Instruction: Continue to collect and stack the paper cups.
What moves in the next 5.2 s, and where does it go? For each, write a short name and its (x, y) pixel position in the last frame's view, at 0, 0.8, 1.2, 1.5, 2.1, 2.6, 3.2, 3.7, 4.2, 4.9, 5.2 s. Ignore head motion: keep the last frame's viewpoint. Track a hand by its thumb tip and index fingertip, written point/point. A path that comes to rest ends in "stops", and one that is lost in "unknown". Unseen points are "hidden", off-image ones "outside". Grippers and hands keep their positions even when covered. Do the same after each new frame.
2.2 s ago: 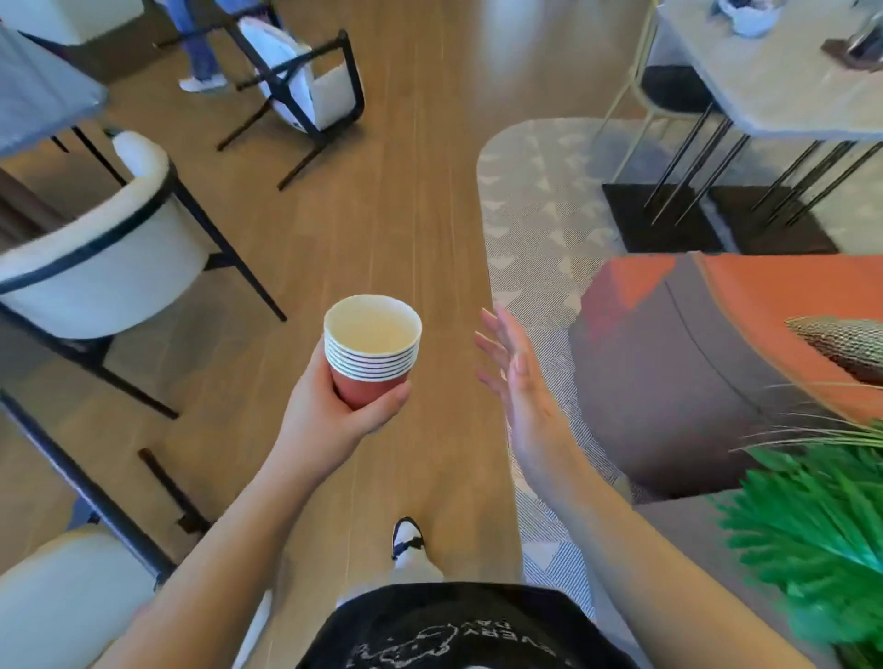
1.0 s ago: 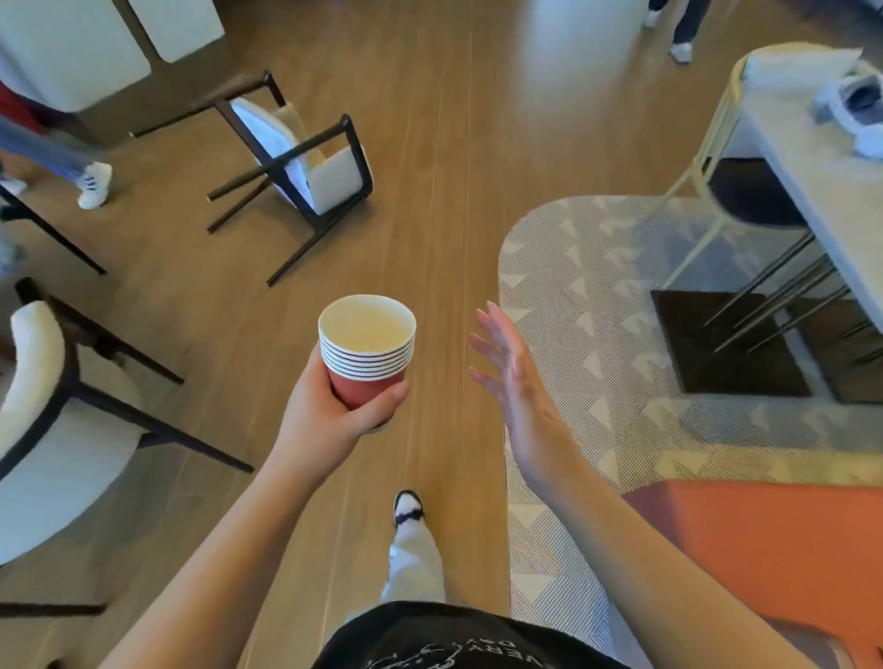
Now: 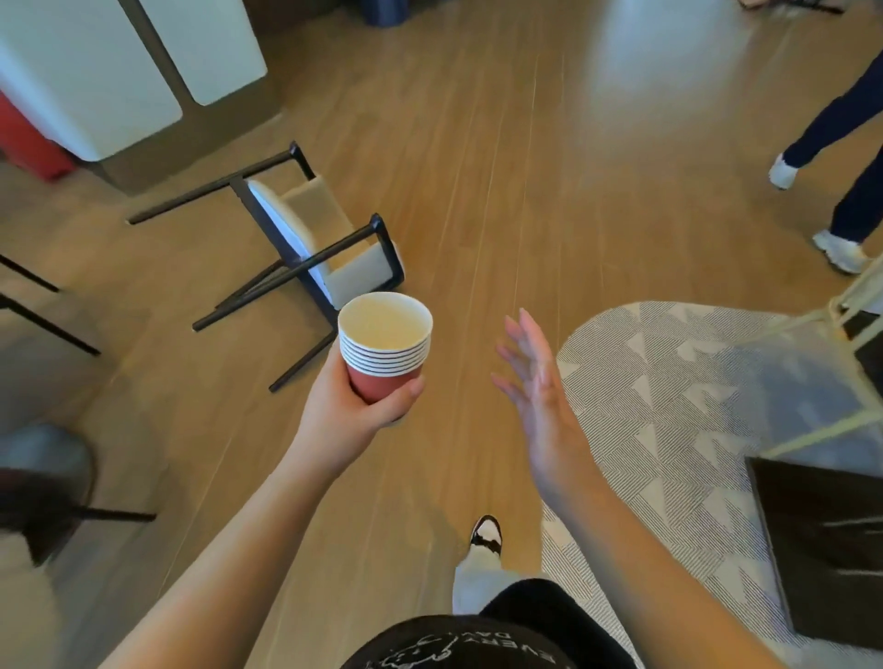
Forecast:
stack of red paper cups: (385, 348) (412, 80) (427, 4) outside outside outside outside outside outside outside outside
left hand: (421, 386)/(386, 326) (438, 86)/(413, 78) (447, 9)/(426, 4) outside outside outside outside outside outside outside outside
right hand: (539, 362)/(518, 313) (487, 49)/(480, 56) outside outside outside outside outside outside outside outside outside

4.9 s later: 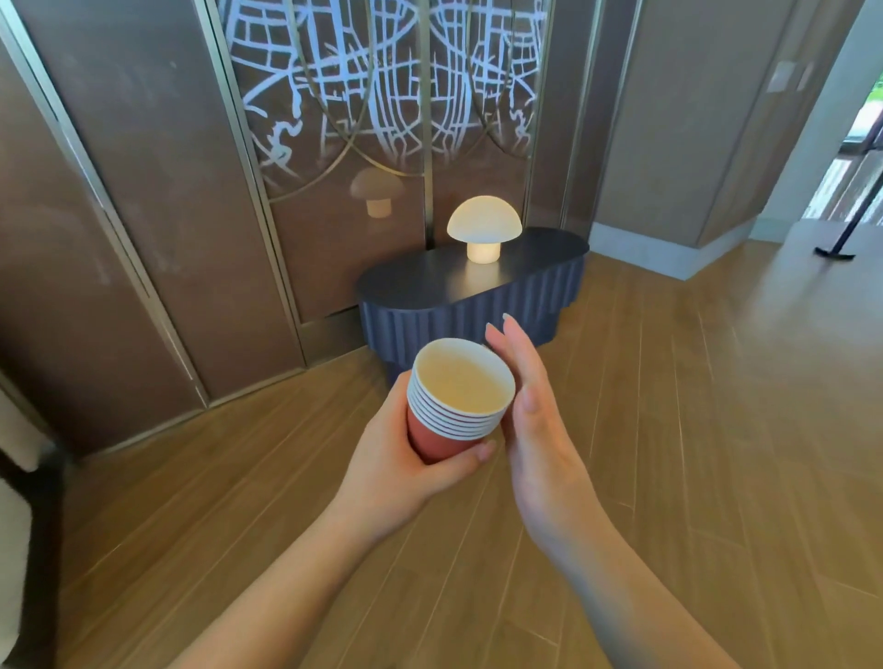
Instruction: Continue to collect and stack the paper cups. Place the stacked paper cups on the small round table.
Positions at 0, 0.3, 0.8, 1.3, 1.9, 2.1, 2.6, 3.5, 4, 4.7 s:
stack of red paper cups: (457, 400) (426, 310) (416, 259) (429, 221) (398, 208) (396, 215) (402, 254) (395, 277) stops
left hand: (493, 447)/(454, 366) (451, 337)/(424, 288) (431, 273)/(414, 249) (442, 228)/(427, 213) (406, 214)/(397, 208) (403, 217)/(396, 219) (411, 260)/(400, 260) (391, 268)/(393, 281) (389, 270)/(389, 284) (374, 248)/(373, 249)
right hand: (516, 383)/(501, 320) (453, 277)/(451, 255) (435, 231)/(430, 226) (445, 198)/(439, 194) (407, 200)/(405, 197) (402, 211)/(402, 206) (405, 242)/(407, 242) (399, 269)/(398, 270) (398, 270)/(399, 274) (396, 243)/(401, 247)

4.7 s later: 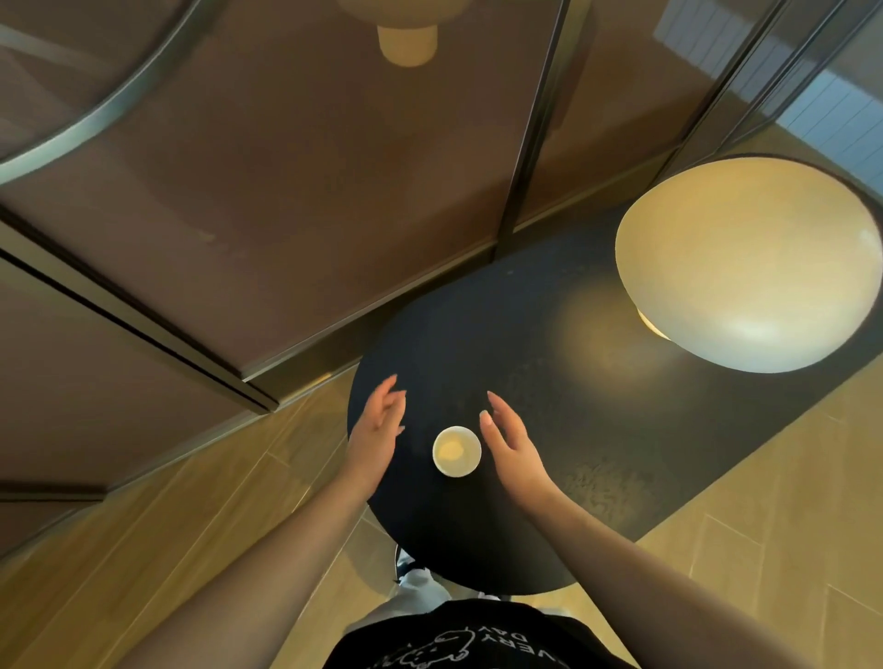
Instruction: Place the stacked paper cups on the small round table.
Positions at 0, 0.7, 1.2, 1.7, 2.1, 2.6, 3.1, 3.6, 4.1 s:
left hand: (401, 394)/(396, 374) (424, 419)/(406, 352) (394, 578)/(346, 488) outside unknown
right hand: (480, 413)/(489, 391) (570, 359)/(549, 309) (604, 503)/(494, 388) outside unknown

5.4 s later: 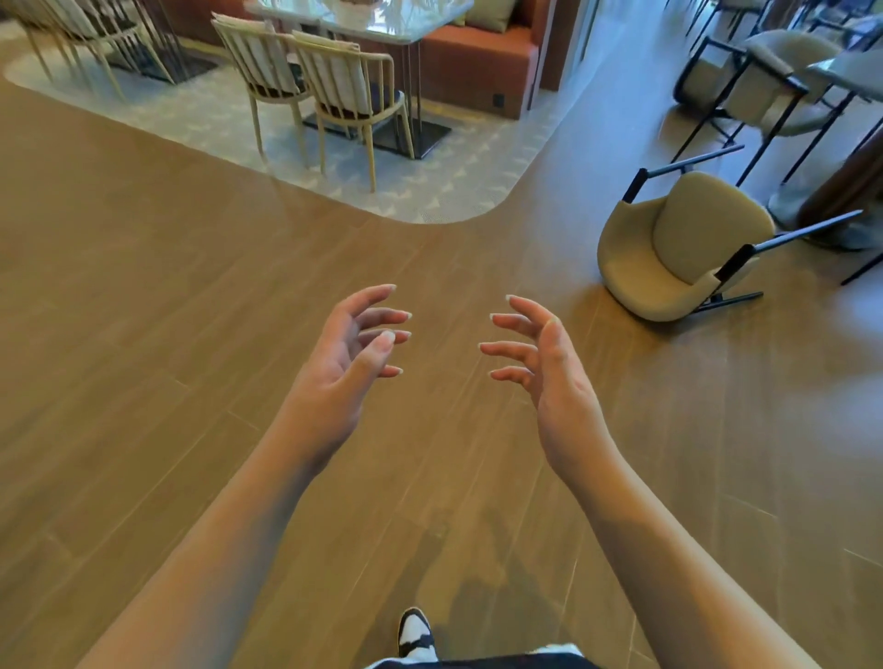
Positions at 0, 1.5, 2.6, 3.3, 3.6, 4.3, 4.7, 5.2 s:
left hand: (382, 334)/(391, 288) (491, 47)/(494, 35) outside outside outside outside outside outside
right hand: (545, 320)/(505, 301) (557, 51)/(547, 47) outside outside outside outside outside outside

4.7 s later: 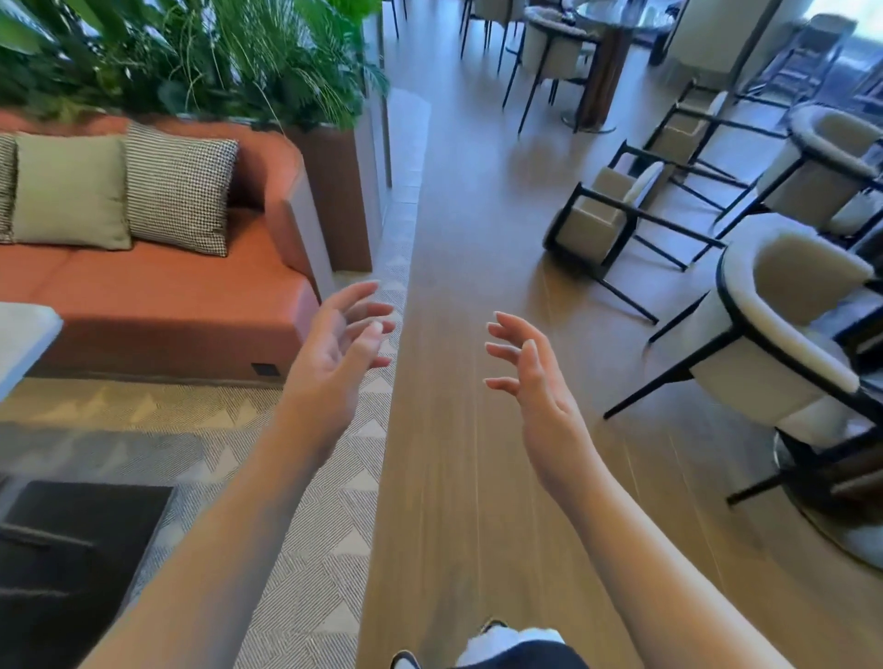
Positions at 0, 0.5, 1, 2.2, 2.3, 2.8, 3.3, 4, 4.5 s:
left hand: (374, 328)/(378, 287) (461, 179)/(463, 159) (461, 97)/(462, 82) (466, 17)/(466, 9) (466, 14)/(466, 6) (453, 9)/(454, 3) outside outside outside
right hand: (525, 344)/(494, 319) (553, 174)/(533, 168) (546, 99)/(531, 94) (510, 14)/(500, 17) (509, 10)/(499, 13) (493, 7)/(484, 6) outside outside outside

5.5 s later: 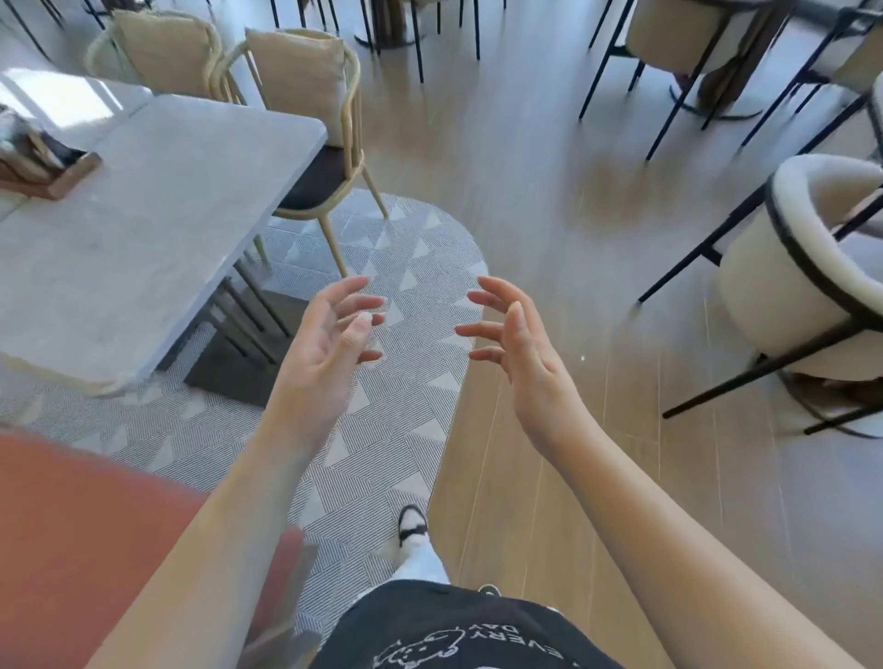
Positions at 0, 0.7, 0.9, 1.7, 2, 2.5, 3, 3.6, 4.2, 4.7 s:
left hand: (365, 316)/(369, 280) (341, 39)/(343, 32) (365, 8)/outside outside outside outside outside outside outside outside
right hand: (509, 303)/(476, 280) (434, 41)/(418, 46) (455, 12)/(439, 17) outside outside outside outside outside outside outside

